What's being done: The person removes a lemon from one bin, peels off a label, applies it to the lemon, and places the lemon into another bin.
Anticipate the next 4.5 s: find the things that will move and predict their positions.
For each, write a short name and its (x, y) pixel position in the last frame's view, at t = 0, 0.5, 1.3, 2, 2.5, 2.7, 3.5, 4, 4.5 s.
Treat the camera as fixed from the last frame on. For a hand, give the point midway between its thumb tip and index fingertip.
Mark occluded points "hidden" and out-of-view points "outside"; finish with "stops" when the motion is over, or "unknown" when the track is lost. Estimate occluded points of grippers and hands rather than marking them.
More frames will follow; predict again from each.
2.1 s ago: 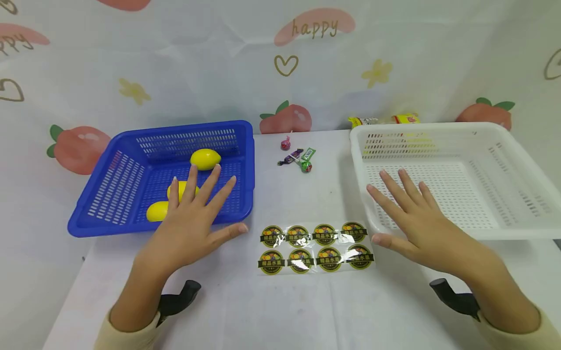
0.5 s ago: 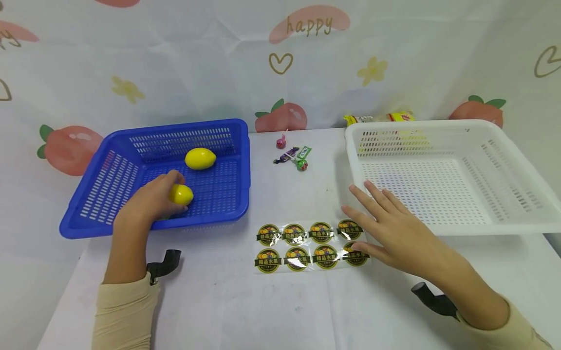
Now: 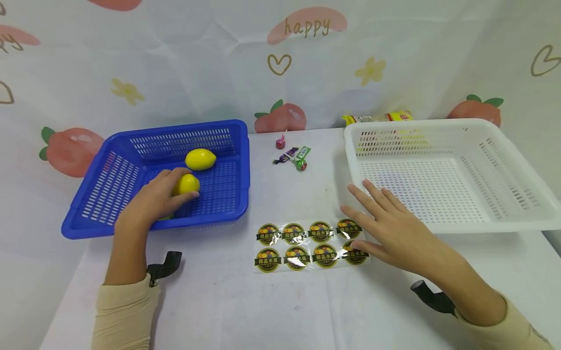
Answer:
yellow lemon: (186, 185) (202, 181) (240, 184) (288, 198) (290, 202) (290, 201) (284, 200) (301, 200) (308, 201)
left hand: (191, 184) (206, 182) (245, 188) (288, 205) (297, 210) (298, 207) (293, 202) (311, 202) (315, 204)

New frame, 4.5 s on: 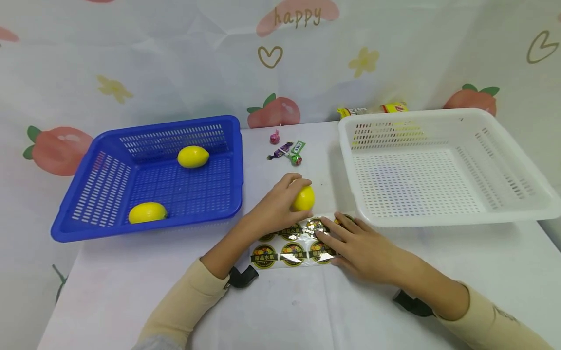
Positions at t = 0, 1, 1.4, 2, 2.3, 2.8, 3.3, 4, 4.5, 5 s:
round black and gold sticker: (266, 236) (266, 236) (267, 232) (282, 223) (292, 203) (304, 193) (305, 191) (303, 191) stops
left hand: (310, 199) (274, 229) (275, 232) (283, 217) (288, 197) (298, 181) (298, 178) (300, 178) (299, 189) (294, 192)
right hand: (323, 248) (323, 247) (323, 247) (324, 247) (321, 229) (309, 197) (304, 192) stops

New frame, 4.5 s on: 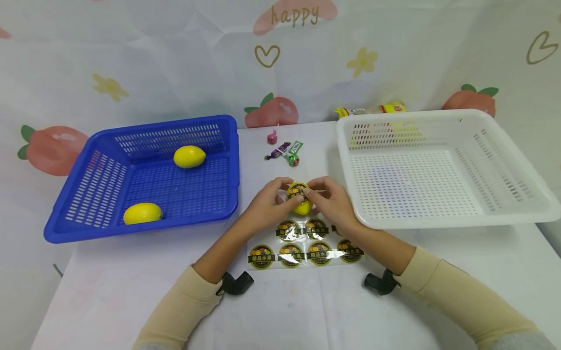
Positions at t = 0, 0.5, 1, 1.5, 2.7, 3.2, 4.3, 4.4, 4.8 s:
yellow lemon: (300, 199) (299, 199) (298, 197) (300, 195) (299, 203) (348, 151) (361, 160) stops
round black and gold sticker: (298, 193) (297, 195) (296, 194) (300, 193) (305, 199) (356, 143) (355, 151) stops
left hand: (295, 190) (291, 193) (286, 191) (286, 190) (248, 199) stops
right hand: (305, 189) (303, 190) (306, 193) (298, 193) (298, 199) (346, 144) (351, 158) stops

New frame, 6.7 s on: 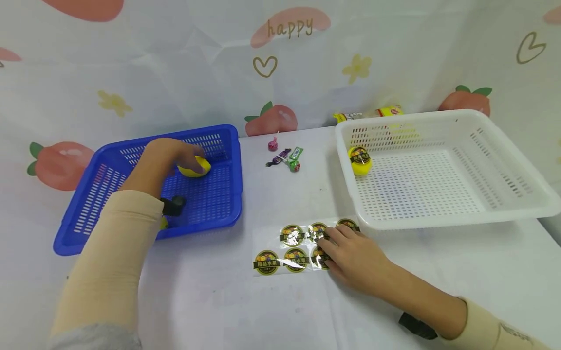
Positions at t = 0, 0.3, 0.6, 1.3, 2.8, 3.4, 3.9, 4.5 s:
yellow lemon: (194, 166) (194, 174) (197, 179) (210, 174) (266, 183) (299, 200) (305, 201) (305, 200)
left hand: (198, 169) (196, 171) (196, 179) (211, 177) (273, 188) (305, 202) (311, 202) (310, 202)

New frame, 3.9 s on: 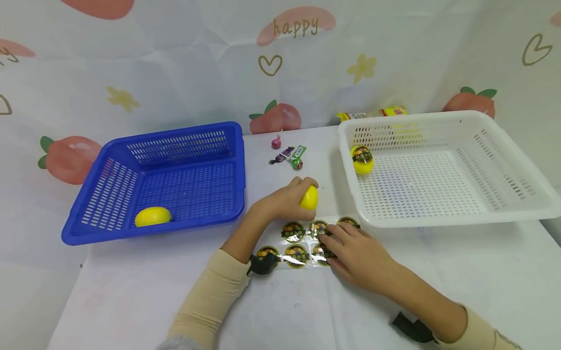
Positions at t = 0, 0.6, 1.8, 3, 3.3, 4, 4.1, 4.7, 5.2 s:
left hand: (313, 200) (313, 199) (310, 195) (311, 197) (309, 195) (296, 236) (296, 236) (296, 241) (297, 237)
right hand: (324, 250) (324, 250) (324, 251) (324, 251) (324, 251) (321, 246) (321, 245) (313, 246) (314, 246)

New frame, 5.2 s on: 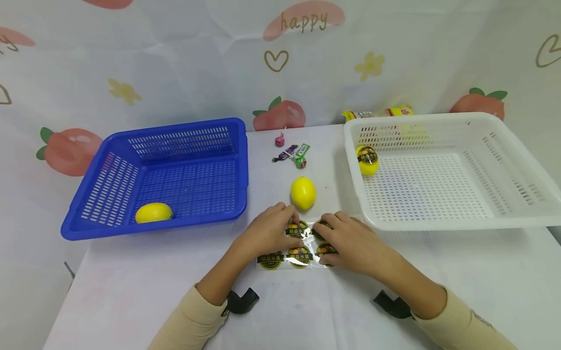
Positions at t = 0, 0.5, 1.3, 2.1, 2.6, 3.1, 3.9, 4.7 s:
round black and gold sticker: (296, 229) (294, 226) (296, 224) (299, 193) (304, 183) stops
left hand: (299, 237) (298, 232) (298, 229) (299, 196) (304, 186) (305, 189) (297, 180) (298, 185)
right hand: (316, 246) (316, 246) (315, 246) (314, 216) (308, 196) (304, 201) stops

